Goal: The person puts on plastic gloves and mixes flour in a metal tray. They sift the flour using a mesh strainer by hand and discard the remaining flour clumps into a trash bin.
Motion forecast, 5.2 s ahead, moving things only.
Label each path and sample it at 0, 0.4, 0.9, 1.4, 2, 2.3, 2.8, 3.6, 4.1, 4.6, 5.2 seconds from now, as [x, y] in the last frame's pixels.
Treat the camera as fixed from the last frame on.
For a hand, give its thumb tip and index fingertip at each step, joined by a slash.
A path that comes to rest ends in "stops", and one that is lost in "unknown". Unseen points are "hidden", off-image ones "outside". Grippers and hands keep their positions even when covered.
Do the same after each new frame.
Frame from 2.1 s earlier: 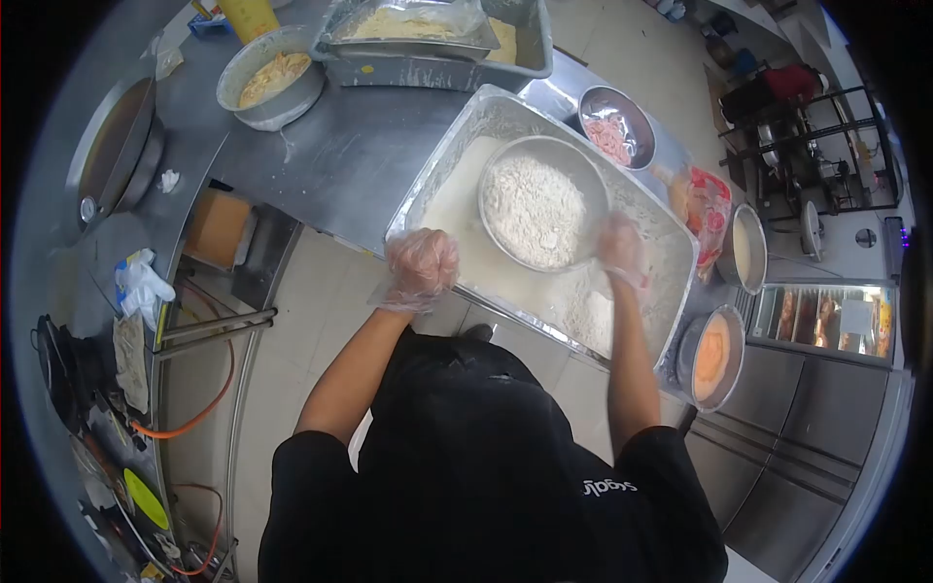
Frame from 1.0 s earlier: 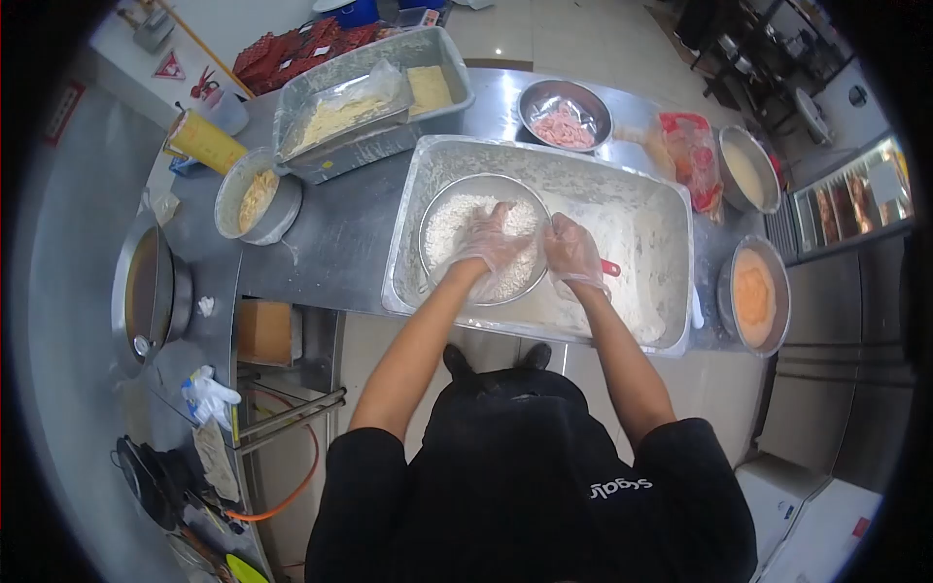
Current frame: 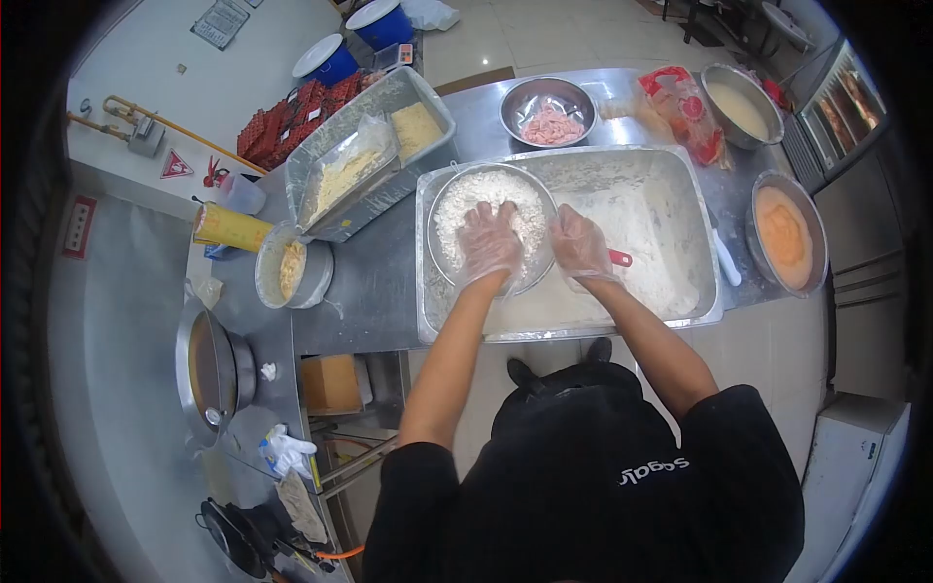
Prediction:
mesh strainer with red handle: [493, 229] [498, 249] [506, 243] [509, 248] [532, 241] [528, 219] [566, 218] [596, 201] [579, 199] [518, 226] [491, 259]
left hand: [512, 234]/[506, 204] [518, 247]/[507, 222] [518, 246]/[508, 227] [499, 226]/[505, 204] [455, 185]/[454, 183] [445, 184]/[449, 182] [449, 221]/[449, 205] [522, 282]/[519, 239] [492, 269]/[491, 257] [471, 239]/[477, 225] [512, 242]/[495, 217]
right hand: [554, 219]/[561, 224] [556, 229]/[561, 231] [564, 231]/[570, 232] [565, 217]/[571, 217] [580, 208]/[588, 210] [571, 207]/[580, 211] [614, 200]/[625, 201] [655, 195]/[664, 200] [643, 189]/[647, 192] [574, 206]/[581, 208] [545, 233]/[553, 238]

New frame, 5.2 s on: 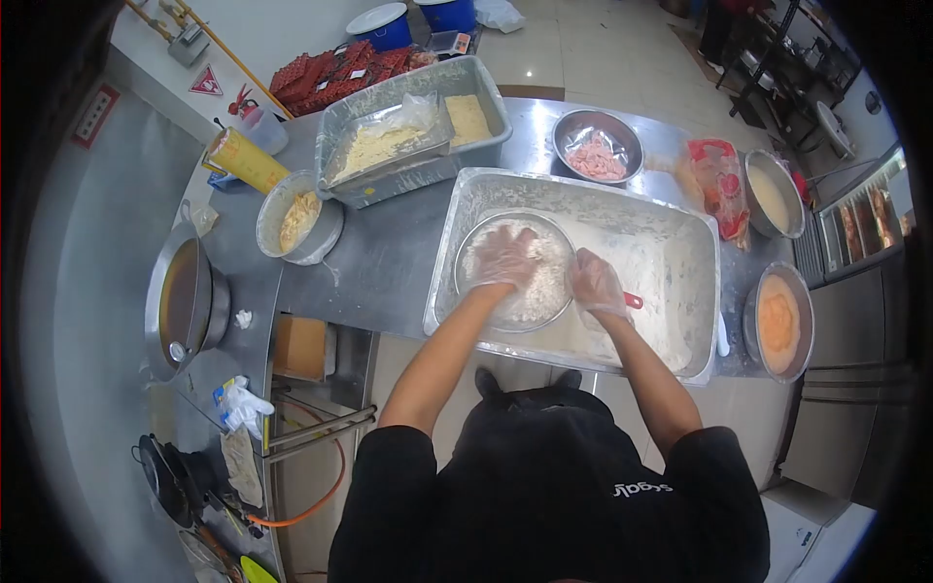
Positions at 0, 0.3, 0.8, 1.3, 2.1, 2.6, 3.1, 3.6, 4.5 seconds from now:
mesh strainer with red handle: [515, 271] [518, 274] [523, 246] [527, 251] [539, 248] [509, 259] [541, 268] [551, 249] [544, 266]
left hand: [540, 260]/[529, 232] [543, 278]/[548, 253] [552, 268]/[560, 253] [546, 239]/[527, 200] [527, 245]/[541, 218] [516, 239]/[529, 213] [505, 225]/[514, 202] [499, 215]/[502, 195] [484, 200]/[479, 181]
right hand: [575, 261]/[579, 267] [578, 257]/[584, 266] [583, 240]/[589, 246] [589, 247]/[592, 252] [593, 250]/[597, 253] [571, 252]/[576, 249] [595, 250]/[597, 249] [607, 242]/[612, 244] [596, 249]/[599, 248]

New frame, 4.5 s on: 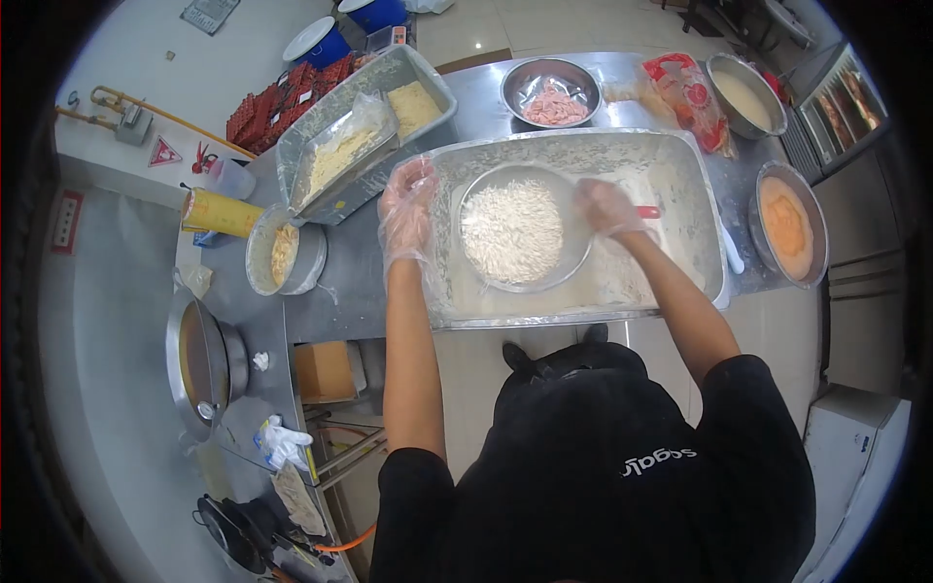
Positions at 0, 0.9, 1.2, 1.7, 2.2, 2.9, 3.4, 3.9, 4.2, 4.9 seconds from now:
mesh strainer with red handle: [525, 227] [487, 230] [514, 238] [654, 264] [811, 334] [833, 408] [864, 258] [832, 130] [805, 79] outside
left hand: [437, 179]/[427, 162] [475, 222]/[478, 204] [487, 213]/[497, 206] [639, 222]/[651, 212] [834, 308]/[837, 307] [833, 163]/[829, 161] [819, 120]/[815, 120] [775, 97]/[773, 99] [742, 55]/[742, 60] [659, 57]/[657, 59]
right hand: [572, 195]/[576, 194] [560, 217]/[568, 227] [587, 242]/[595, 251] [714, 284]/[715, 290] [834, 366]/[829, 364] [835, 442]/[832, 450] [876, 282]/[876, 289] [847, 142]/[848, 147] [821, 89]/[825, 95] outside

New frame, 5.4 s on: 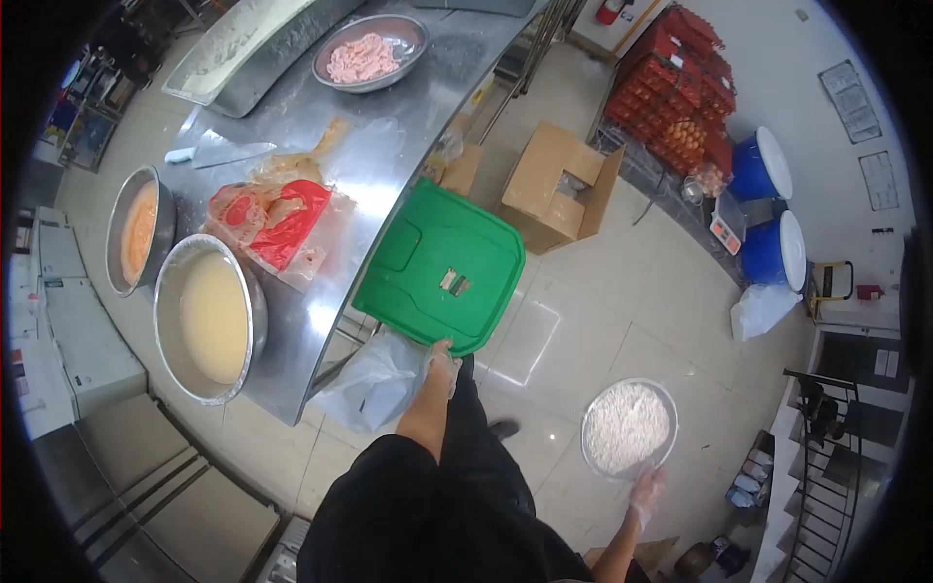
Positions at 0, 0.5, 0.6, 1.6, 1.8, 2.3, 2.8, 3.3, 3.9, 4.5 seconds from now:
mesh strainer with red handle: [628, 429] [543, 306] [503, 291] [488, 261] [472, 287] [496, 254] [538, 254] [608, 410] [185, 535] [113, 409]
green trash bin lid: [442, 271] [413, 230] [410, 226] [409, 230] [410, 227] [404, 225] [434, 246] stops
left hand: [448, 341]/[447, 338] [352, 305]/[364, 306] [355, 302]/[362, 306] [350, 296]/[353, 299] [351, 293]/[356, 294] [353, 290]/[358, 292] [373, 385]/[365, 363] [388, 574]/[392, 567] [260, 565]/[262, 558] [172, 483]/[177, 480]
right hand: [648, 466]/[659, 466] [589, 321]/[592, 304] [556, 292]/[552, 276] [521, 249]/[515, 252] [518, 267]/[513, 268] [535, 254]/[525, 250] [578, 292]/[574, 283] [554, 431]/[554, 435] [215, 537]/[219, 527] [125, 410]/[135, 402]

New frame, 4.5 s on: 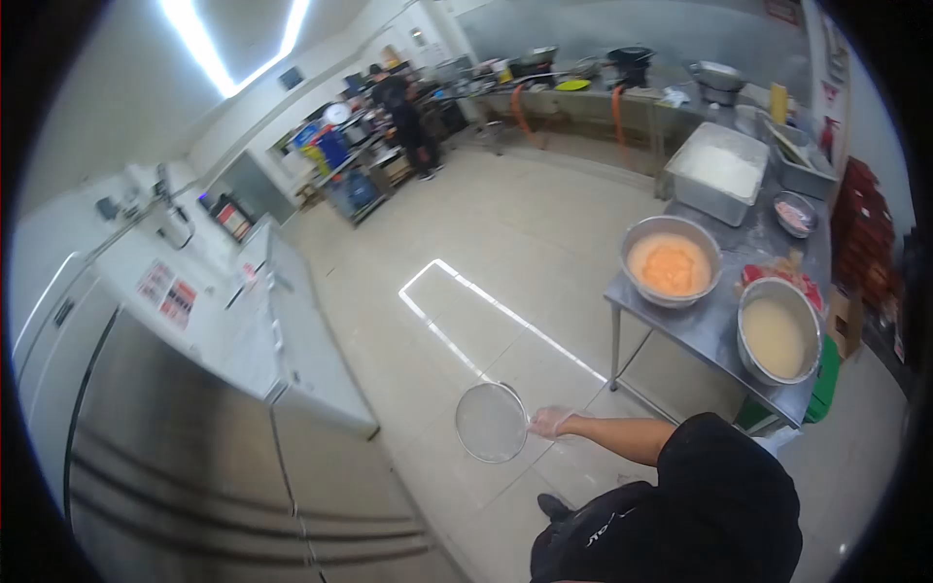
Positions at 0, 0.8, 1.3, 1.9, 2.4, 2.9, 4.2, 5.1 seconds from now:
mesh strainer with red handle: [491, 423] [549, 167] [630, 109] [735, 135] stops
left hand: [469, 545]/[474, 545] [467, 304]/[467, 311] [501, 214]/[500, 222] [624, 138]/[625, 140] [707, 106]/[709, 108] [699, 172]/[697, 175] [740, 118]/[745, 131] [733, 181]/[735, 187]
right hand: [525, 430]/[536, 429] [559, 203]/[565, 214] [629, 136]/[626, 141] [719, 143]/[714, 143] [736, 186]/[739, 195] [729, 195]/[730, 202] [743, 130]/[745, 139] [701, 199]/[702, 205]

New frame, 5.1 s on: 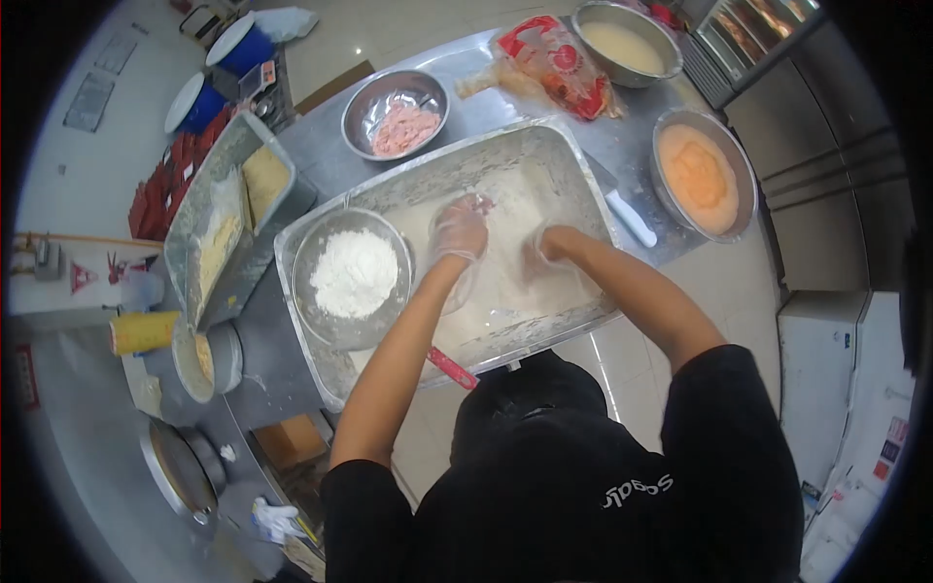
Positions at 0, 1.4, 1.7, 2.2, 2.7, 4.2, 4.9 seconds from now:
large metal flour tray: [449, 262] [465, 284] [467, 284] [426, 308] [451, 290] [458, 245] [458, 245]
left hand: [478, 215]/[486, 205] [556, 322]/[570, 323] [566, 323]/[577, 321] [428, 249]/[416, 229] [353, 264]/[345, 249] [544, 230]/[575, 233] [304, 305]/[314, 290]
right hand: [532, 268]/[527, 265] [536, 351]/[544, 334] [536, 344]/[537, 334] [410, 242]/[418, 228] [528, 210]/[540, 219] [537, 274]/[534, 249] [454, 244]/[464, 251]

